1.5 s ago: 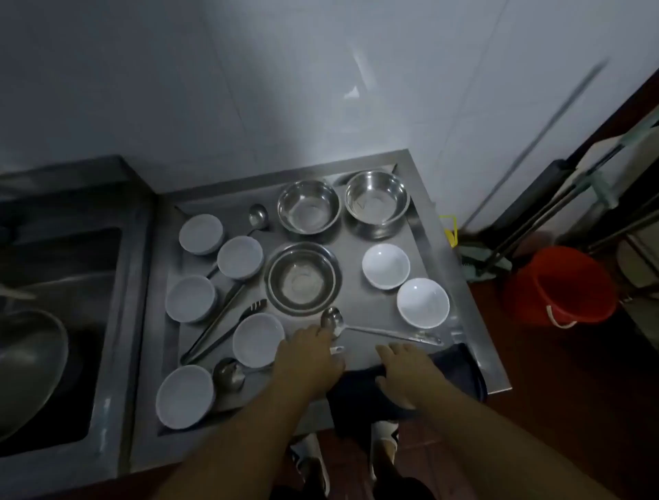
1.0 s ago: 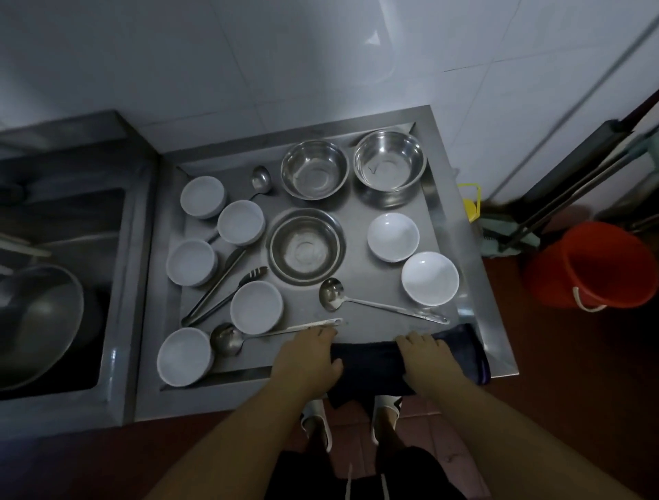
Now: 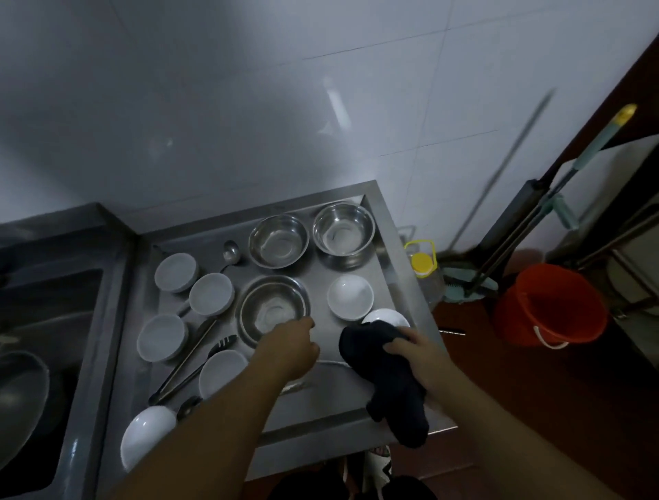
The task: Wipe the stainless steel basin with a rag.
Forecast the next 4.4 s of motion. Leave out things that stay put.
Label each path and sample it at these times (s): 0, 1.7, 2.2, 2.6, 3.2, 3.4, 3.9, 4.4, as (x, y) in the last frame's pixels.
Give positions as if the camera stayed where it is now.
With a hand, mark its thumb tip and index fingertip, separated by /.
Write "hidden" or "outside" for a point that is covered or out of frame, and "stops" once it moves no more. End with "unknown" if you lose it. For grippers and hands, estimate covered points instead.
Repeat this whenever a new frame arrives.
dark rag: (385, 373) (385, 279) (383, 266) (353, 277) (270, 283) (241, 290) (207, 311) (225, 297)
stainless steel basin: (343, 231) (332, 229) (309, 241) (314, 270) (243, 262) (213, 253) (222, 289) (201, 260)
left hand: (313, 342)/(310, 325) (314, 244)/(313, 247) (287, 260)/(292, 261) (284, 276)/(302, 280) (219, 269)/(241, 257) (175, 258)/(182, 223) (179, 271)/(194, 245) (167, 245)/(183, 213)
right hand: (384, 348)/(376, 341) (405, 266)/(399, 257) (389, 245)/(383, 232) (354, 266)/(322, 230) (254, 231)/(248, 214) (245, 244)/(256, 226) (202, 284)/(190, 257) (231, 298)/(240, 271)

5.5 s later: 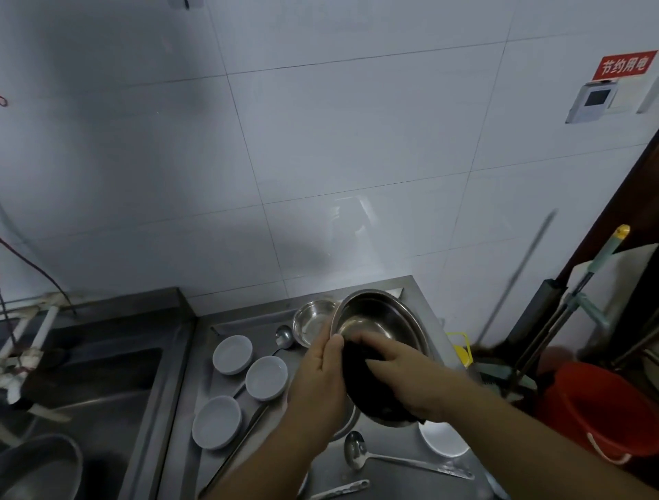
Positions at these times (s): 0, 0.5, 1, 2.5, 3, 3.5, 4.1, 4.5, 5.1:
dark rag: (369, 381) (371, 376) (393, 347) (351, 341) (365, 316) (381, 348) (365, 328) (358, 301) (379, 327)
stainless steel basin: (380, 353) (374, 345) (370, 329) (348, 317) (364, 357) (345, 304) (340, 283) (368, 348) (347, 312)
left hand: (335, 330)/(352, 307) (341, 334)/(347, 298) (360, 363)/(373, 319) (324, 301)/(352, 306) (330, 307)/(353, 332) (314, 287)/(343, 315) (328, 273)/(354, 280) (364, 318)/(370, 304) (339, 309)/(365, 323)
right hand: (356, 367)/(334, 342) (361, 341)/(362, 336) (388, 296)/(374, 315) (346, 336)/(335, 299) (371, 291)/(361, 270) (377, 326)/(368, 320) (345, 327)/(365, 282) (356, 282)/(345, 265) (370, 308)/(364, 297)

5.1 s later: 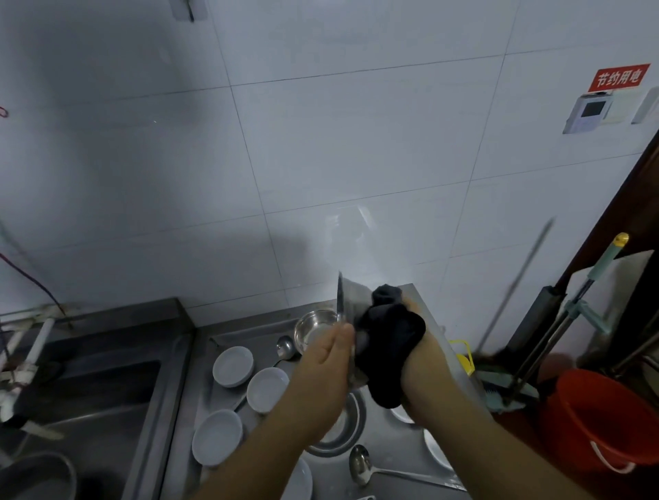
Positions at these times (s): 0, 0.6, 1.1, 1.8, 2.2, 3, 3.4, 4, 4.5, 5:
dark rag: (389, 340) (375, 376) (372, 411) (432, 381) (454, 344) (423, 336) (430, 343) (444, 356) (415, 360) (299, 371)
stainless steel basin: (355, 325) (325, 336) (321, 354) (385, 341) (413, 321) (392, 322) stops
stainless steel basin: (315, 330) (315, 330) (315, 330) (315, 330) (315, 330) (315, 330) (315, 330) (323, 330) (320, 349) (273, 386)
left hand: (349, 322)/(375, 336) (350, 378)/(351, 384) (304, 382)/(310, 375) (347, 356)/(346, 353) (386, 340)/(386, 338) (378, 346)/(377, 345) (376, 351)/(376, 348) (321, 355)/(324, 355) (313, 362)/(316, 366) (243, 388)/(262, 390)
right hand: (380, 321)/(373, 310) (369, 333)/(375, 335) (373, 373)/(378, 370) (427, 347)/(434, 343) (445, 320)/(448, 319) (420, 317)/(424, 317) (428, 325)/(433, 323) (441, 335)/(445, 334) (414, 331)/(421, 329) (299, 361)/(317, 328)

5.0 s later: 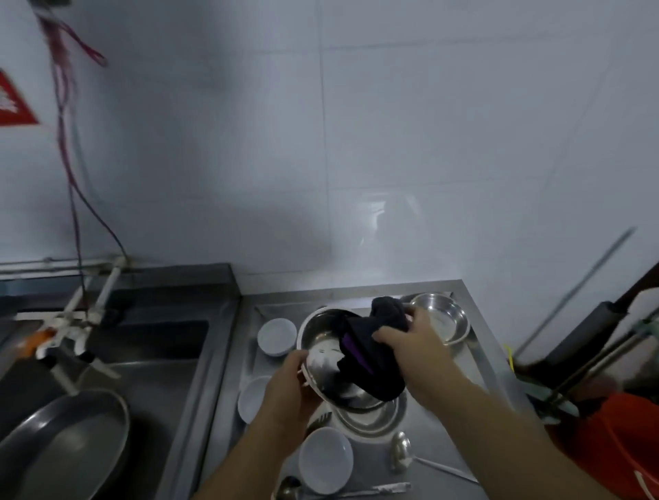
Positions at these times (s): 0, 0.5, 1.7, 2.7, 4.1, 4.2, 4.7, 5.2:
dark rag: (371, 348) (324, 395) (343, 355) (359, 336) (375, 360) (374, 358) (360, 408) (323, 343)
stainless steel basin: (340, 359) (338, 383) (373, 362) (365, 350) (347, 329) (350, 323) (314, 316) (318, 348)
left hand: (311, 356)/(332, 361) (290, 352)/(307, 336) (323, 347)/(334, 319) (317, 336)/(331, 310) (337, 373)/(317, 305) (302, 340)/(291, 333) (274, 330)/(287, 319) (293, 321)/(315, 316)
right hand: (374, 338)/(389, 308) (324, 407)/(304, 360) (351, 342)/(330, 305) (375, 319)/(355, 291) (369, 306)/(355, 313) (380, 303)/(362, 313) (376, 331)/(353, 356) (308, 363)/(306, 318)

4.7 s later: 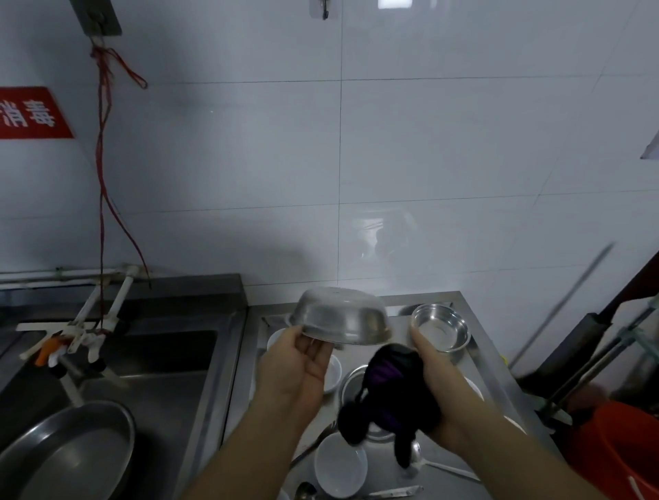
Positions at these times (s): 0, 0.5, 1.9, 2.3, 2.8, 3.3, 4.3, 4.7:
dark rag: (391, 397) (372, 327) (376, 350) (375, 307) (385, 353) (415, 345) (490, 363) (522, 344)
stainless steel basin: (341, 315) (353, 341) (340, 318) (368, 362) (353, 326) (357, 335) (426, 335) (461, 326)
left hand: (309, 327)/(319, 317) (336, 314)/(354, 310) (336, 313)/(357, 302) (339, 325)/(364, 319) (334, 312)/(360, 299) (384, 368)/(391, 367) (374, 337)/(381, 337) (421, 329)/(424, 331)
right hand: (405, 325)/(380, 351) (358, 346)/(356, 306) (364, 336)/(379, 321) (368, 293)/(365, 276) (391, 323)/(387, 314) (391, 314)/(402, 306) (474, 341)/(481, 328) (504, 324)/(512, 318)

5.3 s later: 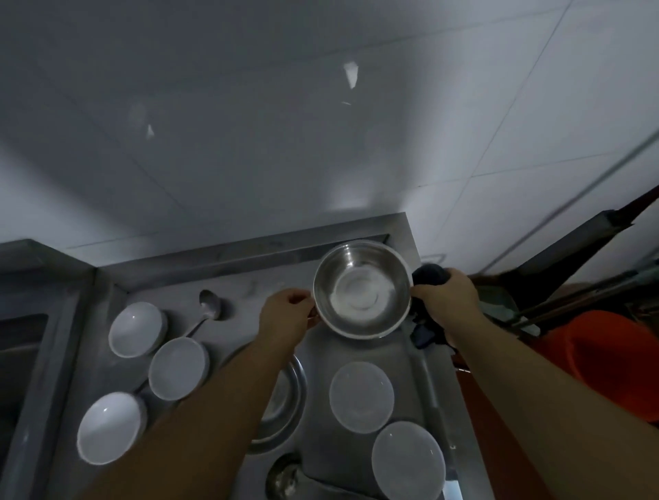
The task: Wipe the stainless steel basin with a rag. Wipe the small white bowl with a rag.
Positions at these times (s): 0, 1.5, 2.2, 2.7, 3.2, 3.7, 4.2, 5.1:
dark rag: (427, 306) (425, 371) (353, 425) outside outside outside outside outside
small white bowl: (361, 397) (361, 395) (296, 400) outside outside outside outside outside
left hand: (314, 303)/(317, 302) (339, 396)/(331, 385) (274, 427)/(282, 421) outside outside outside outside outside
right hand: (411, 292)/(424, 280) (408, 349)/(430, 339) (352, 393)/(351, 380) outside outside outside outside outside

